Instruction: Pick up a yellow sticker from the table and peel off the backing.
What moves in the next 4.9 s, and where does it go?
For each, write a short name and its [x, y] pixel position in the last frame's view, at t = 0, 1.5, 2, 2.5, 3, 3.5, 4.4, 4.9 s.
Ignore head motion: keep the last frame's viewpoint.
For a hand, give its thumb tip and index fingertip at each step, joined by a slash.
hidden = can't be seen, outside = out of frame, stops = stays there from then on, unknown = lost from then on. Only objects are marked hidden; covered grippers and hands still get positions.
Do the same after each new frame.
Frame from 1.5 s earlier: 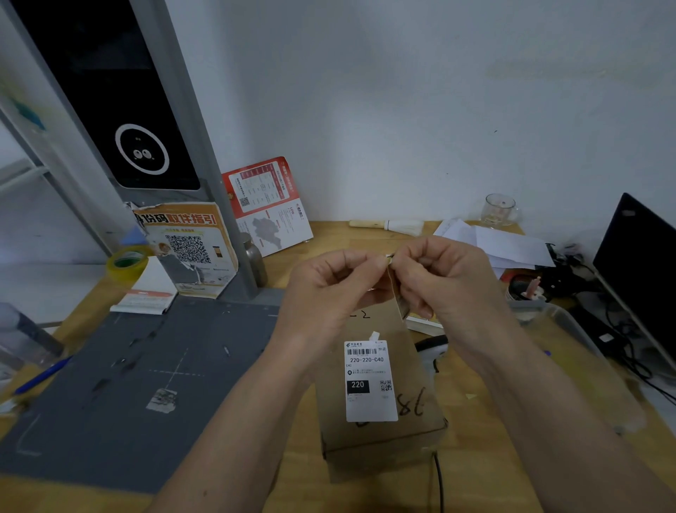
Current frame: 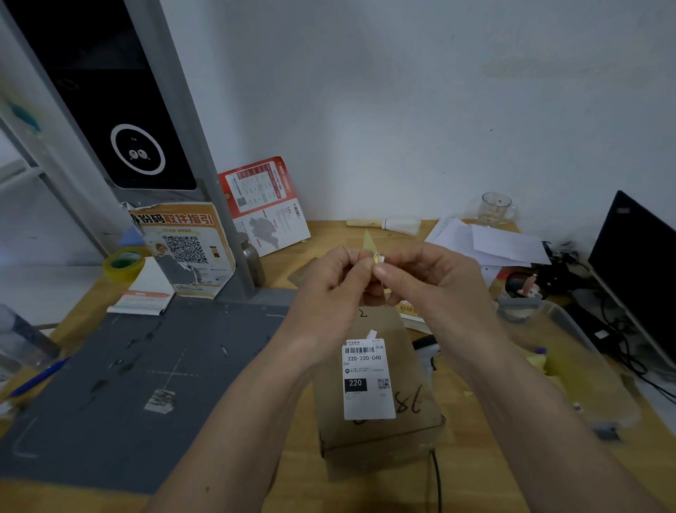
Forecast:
yellow printed sticker: [373, 257] [387, 251] [381, 249] [382, 257] [388, 235] [387, 244] [379, 253] [403, 273]
pale yellow backing paper: [370, 250] [369, 258] [365, 261] [360, 262] [360, 238] [358, 242] [330, 242] [358, 243]
left hand: [370, 261]/[384, 272] [357, 260]/[367, 258] [354, 257]/[360, 261] [342, 252]/[349, 254] [360, 252]/[359, 258] [364, 256]/[370, 245] [321, 243]/[329, 254] [329, 231]/[334, 227]
right hand: [373, 268]/[375, 263] [385, 255]/[377, 258] [385, 263]/[390, 260] [396, 257]/[400, 258] [392, 248]/[377, 256] [379, 264]/[381, 275] [391, 265]/[392, 271] [423, 273]/[418, 274]

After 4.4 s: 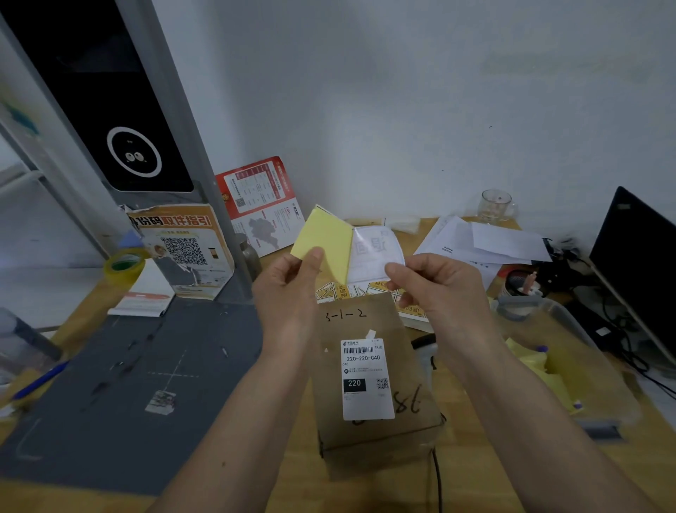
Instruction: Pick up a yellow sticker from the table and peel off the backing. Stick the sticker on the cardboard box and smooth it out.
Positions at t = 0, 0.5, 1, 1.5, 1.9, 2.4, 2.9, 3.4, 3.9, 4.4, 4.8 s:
yellow printed sticker: [374, 254] [399, 274] [495, 276] [617, 289] [601, 310] [598, 307] [581, 301] [495, 290] [396, 304] [347, 302] [366, 308]
pale yellow backing paper: [323, 244] [351, 245] [420, 260] [520, 299] [587, 371] [587, 371] [587, 371] hidden hidden hidden hidden
left hand: [316, 244]/[324, 256] [324, 232]/[329, 228] [383, 253]/[383, 250] [485, 295]/[480, 293] [543, 286]/[545, 304] [534, 346]/[530, 325] [569, 346]/[547, 346] [489, 292]/[456, 295] [389, 316]/[368, 313] [333, 300]/[315, 292] [330, 299]/[301, 285]
right hand: [386, 266]/[387, 272] [419, 273]/[414, 274] [512, 282]/[531, 286] [632, 299]/[648, 304] [616, 318]/[627, 322] [614, 316]/[618, 318] [600, 313]/[589, 311] [508, 301]/[514, 299] [407, 327]/[404, 323] [350, 293]/[371, 300] [374, 299]/[377, 315]

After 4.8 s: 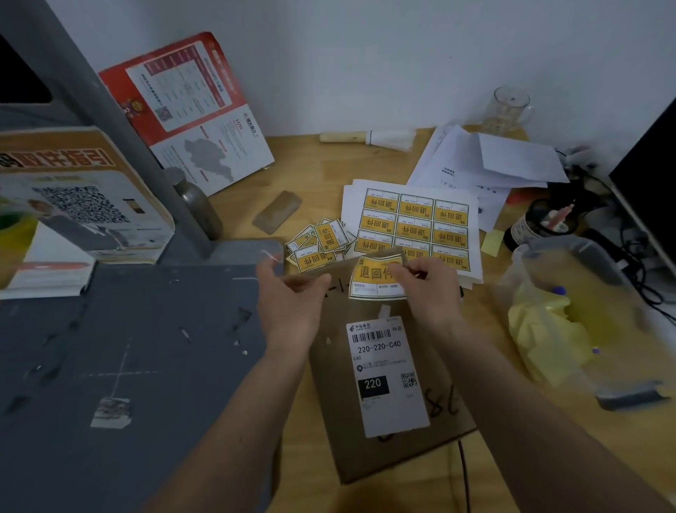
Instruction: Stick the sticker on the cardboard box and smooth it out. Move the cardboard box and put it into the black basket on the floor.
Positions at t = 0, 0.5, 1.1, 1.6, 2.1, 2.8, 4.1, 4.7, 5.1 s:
yellow printed sticker: [377, 277] [377, 284] [376, 284] [376, 284] [376, 283] [377, 283] outside hidden hidden
cardboard box with shipping label: [386, 364] [386, 364] [386, 364] [386, 364] [386, 364] [386, 364] outside hidden hidden
left hand: [328, 271]/[281, 251] [358, 285]/[325, 245] [369, 301]/[331, 242] [340, 278]/[352, 291] [370, 307]/[368, 277] [379, 302]/[353, 260] [631, 282]/outside unknown
right hand: [388, 264]/[392, 285] [384, 266]/[391, 289] [379, 282]/[402, 275] [376, 308]/[375, 288] [382, 316]/[379, 285] [380, 297]/[384, 257] outside unknown

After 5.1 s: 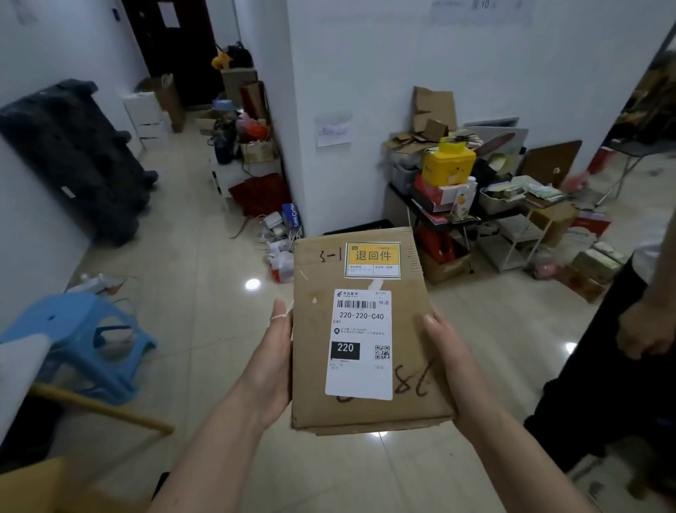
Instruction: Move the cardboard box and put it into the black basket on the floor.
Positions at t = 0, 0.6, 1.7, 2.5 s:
yellow printed sticker: [373, 260] [377, 173] [376, 146] [364, 216]
cardboard box with shipping label: [365, 330] [367, 222] [375, 171] [364, 231]
left hand: [287, 299]/[335, 304] [324, 184]/[353, 197] [351, 153]/[366, 159] [349, 215]/[356, 227]
right hand: [424, 321]/[411, 303] [401, 208]/[397, 204] [390, 156]/[391, 160] [375, 226]/[376, 226]

